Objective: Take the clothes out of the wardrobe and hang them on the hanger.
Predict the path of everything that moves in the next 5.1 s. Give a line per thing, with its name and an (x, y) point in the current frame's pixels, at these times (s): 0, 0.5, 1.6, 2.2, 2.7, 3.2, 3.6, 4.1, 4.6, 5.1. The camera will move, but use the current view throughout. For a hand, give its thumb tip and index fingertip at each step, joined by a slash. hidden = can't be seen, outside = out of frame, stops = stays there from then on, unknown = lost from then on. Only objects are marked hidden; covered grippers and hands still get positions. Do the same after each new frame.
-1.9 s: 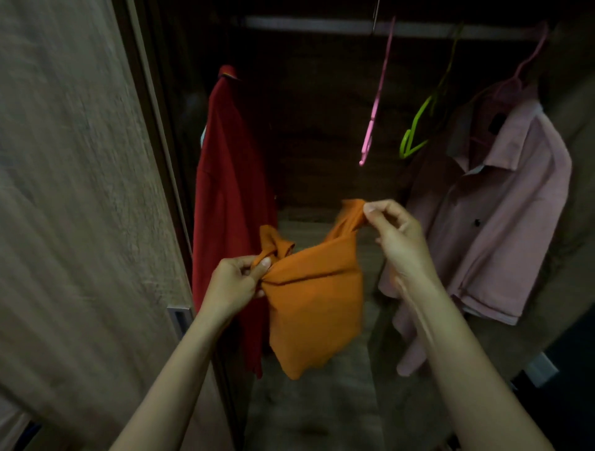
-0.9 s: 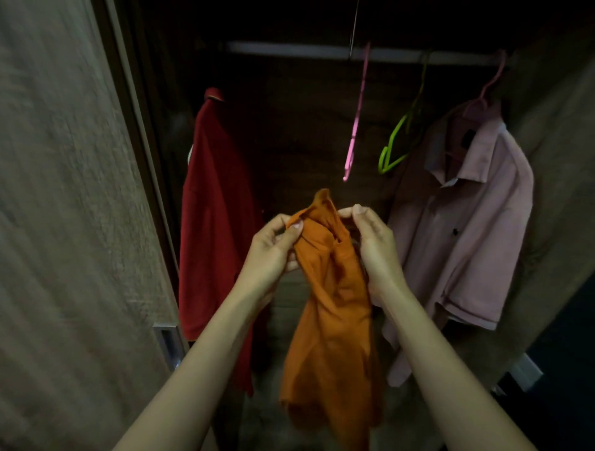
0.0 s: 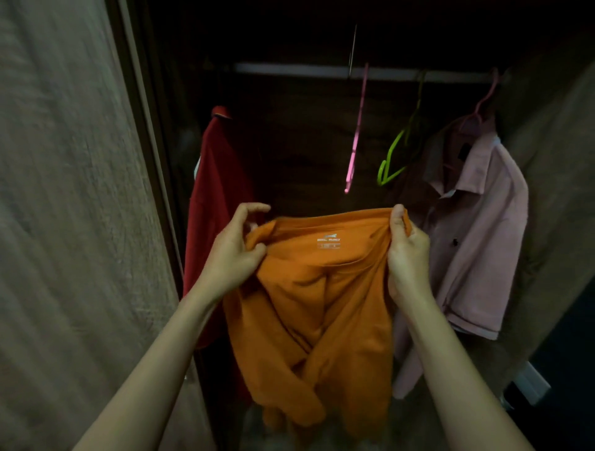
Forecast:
orange T-shirt: (316, 321) (322, 317) (265, 271) (279, 332) (282, 350) (330, 347) (377, 383) (346, 358) (340, 368) (421, 385)
pink plastic hanger: (356, 138) (356, 138) (352, 123) (346, 220) (404, 310) (402, 296) (420, 269) (408, 208) (345, 206) (391, 207)
left hand: (268, 245)/(271, 211) (255, 244)/(279, 204) (252, 203)/(260, 144) (261, 242)/(279, 199) (275, 254)/(281, 217) (322, 263)/(362, 219) (394, 234)/(391, 206) (389, 194)/(379, 193) (324, 205)/(321, 197) (359, 202)/(367, 195)
right hand: (399, 204)/(387, 233) (413, 194)/(405, 223) (342, 130)/(338, 132) (373, 257)/(360, 239) (484, 372)/(442, 350) (465, 337)/(425, 318) (502, 311)/(457, 299) (402, 328)/(392, 296) (492, 308)/(481, 317) (515, 259)/(524, 222)

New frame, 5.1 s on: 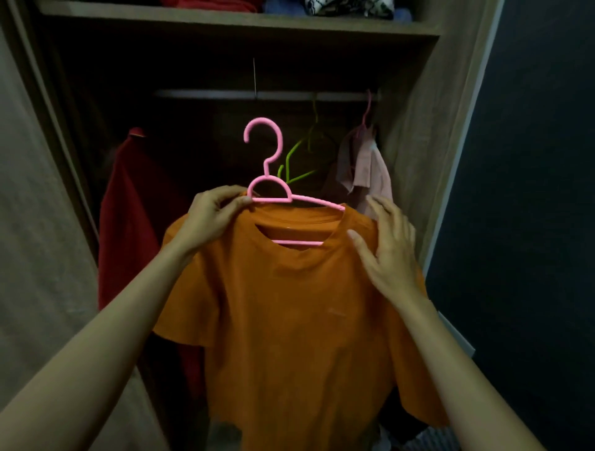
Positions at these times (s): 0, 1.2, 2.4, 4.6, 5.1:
orange T-shirt: (297, 330) (275, 307) (192, 246) (228, 239) (228, 239)
pink plastic hanger: (271, 199) (302, 195) (222, 120) (227, 131) (227, 131)
lime green plastic hanger: (297, 154) (297, 154) (297, 154) (312, 128) (314, 157)
red polo shirt with white trim: (212, 6) (212, 6) (212, 6) outside (222, 111)
left hand: (247, 197)/(255, 192) (188, 202)/(189, 205) (92, 188)/(40, 150) outside unknown
right hand: (354, 229)/(363, 203) (354, 212)/(347, 232) (212, 144)/(211, 146) (308, 145)/(309, 145) unknown

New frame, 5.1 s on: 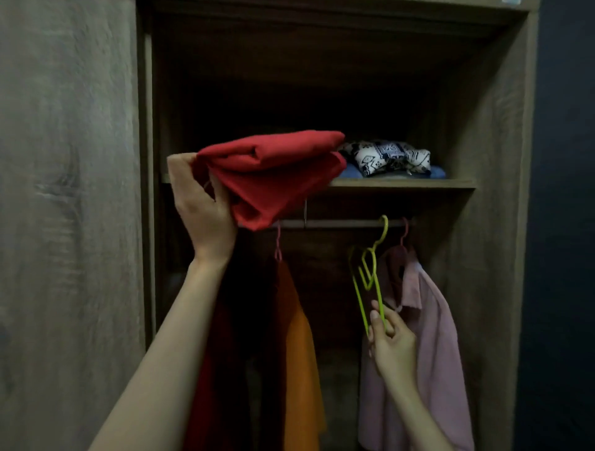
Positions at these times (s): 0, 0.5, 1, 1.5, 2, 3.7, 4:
lime green plastic hanger: (373, 284) (387, 327) (359, 375) (403, 343) (416, 327) (375, 329) (380, 290)
red polo shirt with white trim: (302, 252) (318, 384) outside outside outside (347, 391) (354, 427)

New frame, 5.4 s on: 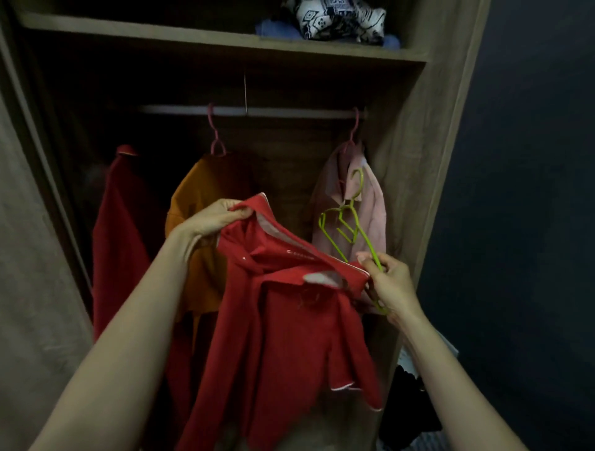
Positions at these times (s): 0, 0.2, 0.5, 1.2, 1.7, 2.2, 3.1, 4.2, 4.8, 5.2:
lime green plastic hanger: (349, 229) (344, 231) (323, 227) (305, 249) (318, 233) (322, 193) (261, 211) (345, 249) (325, 226) (276, 174)
red polo shirt with white trim: (279, 325) (258, 334) (239, 327) (252, 318) (298, 344) (270, 313) (260, 325) (379, 364) (329, 342) (269, 295)
right hand: (361, 255)/(356, 255) (371, 249)/(357, 255) (384, 253)/(359, 261) (365, 274)/(342, 285) (383, 254)/(366, 265) (327, 287)/(352, 292) (344, 225)/(349, 202) (409, 256)/(407, 263) (357, 236)/(357, 248) (287, 200)/(284, 207)

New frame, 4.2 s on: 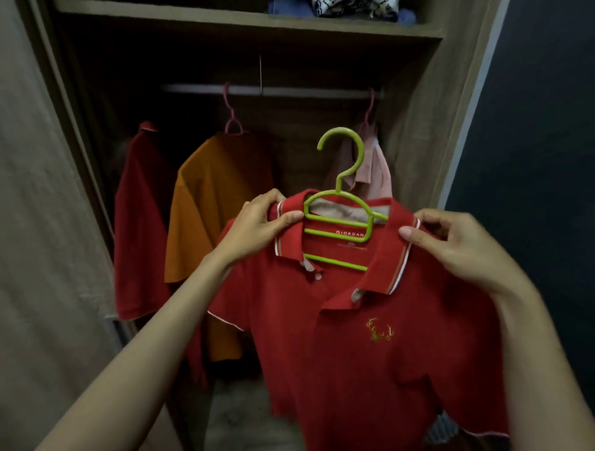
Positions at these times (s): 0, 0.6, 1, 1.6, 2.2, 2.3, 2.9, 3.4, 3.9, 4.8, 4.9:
lime green plastic hanger: (337, 223) (325, 202) (283, 151) (281, 111) (282, 114) (282, 114) (282, 114) (282, 114) hidden hidden hidden
red polo shirt with white trim: (363, 330) (322, 310) (271, 264) (279, 229) (291, 227) (274, 232) (274, 232) (274, 232) (274, 232) hidden hidden
wooden sliding wardrobe door: (48, 260) (48, 260) (48, 260) (48, 260) (48, 260) (48, 260) (48, 260) outside (3, 246) (217, 242) (235, 244)
left hand: (303, 212)/(286, 213) (127, 181)/(91, 139) (97, 179)/(46, 133) (94, 179)/(49, 133) (96, 182)/(54, 136) (95, 181)/(55, 136) (92, 214)/(63, 176) (96, 228)/(69, 191) (151, 242)/(137, 207) (286, 273)/(288, 240) (300, 272)/(302, 240)
right hand: (396, 231)/(393, 238) (353, 212)/(353, 224) (292, 176)/(290, 183) (284, 133)/(288, 142) (290, 155)/(303, 150) (287, 164)/(301, 153) (136, 326)/(139, 325) (130, 340)/(146, 341) (182, 338)/(194, 338) (327, 329)/(334, 334) (339, 328)/(345, 334)

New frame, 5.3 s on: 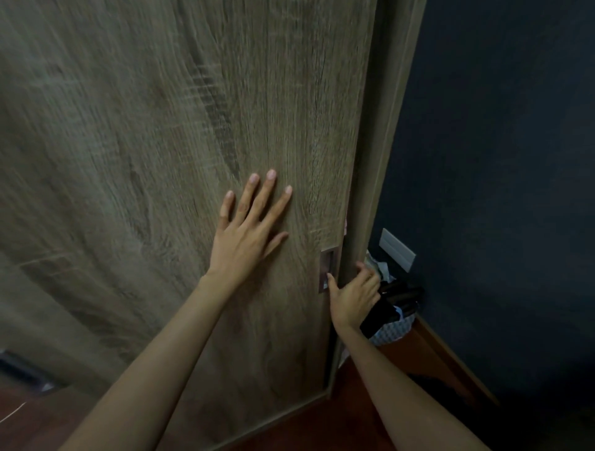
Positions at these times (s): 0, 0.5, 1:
wooden sliding wardrobe door: (195, 209) (217, 215) (228, 207)
left hand: (285, 227)/(283, 187) (294, 224)/(294, 184) (301, 224)/(304, 184)
right hand: (329, 276)/(357, 266) (337, 272)/(357, 262) (342, 270)/(357, 272)

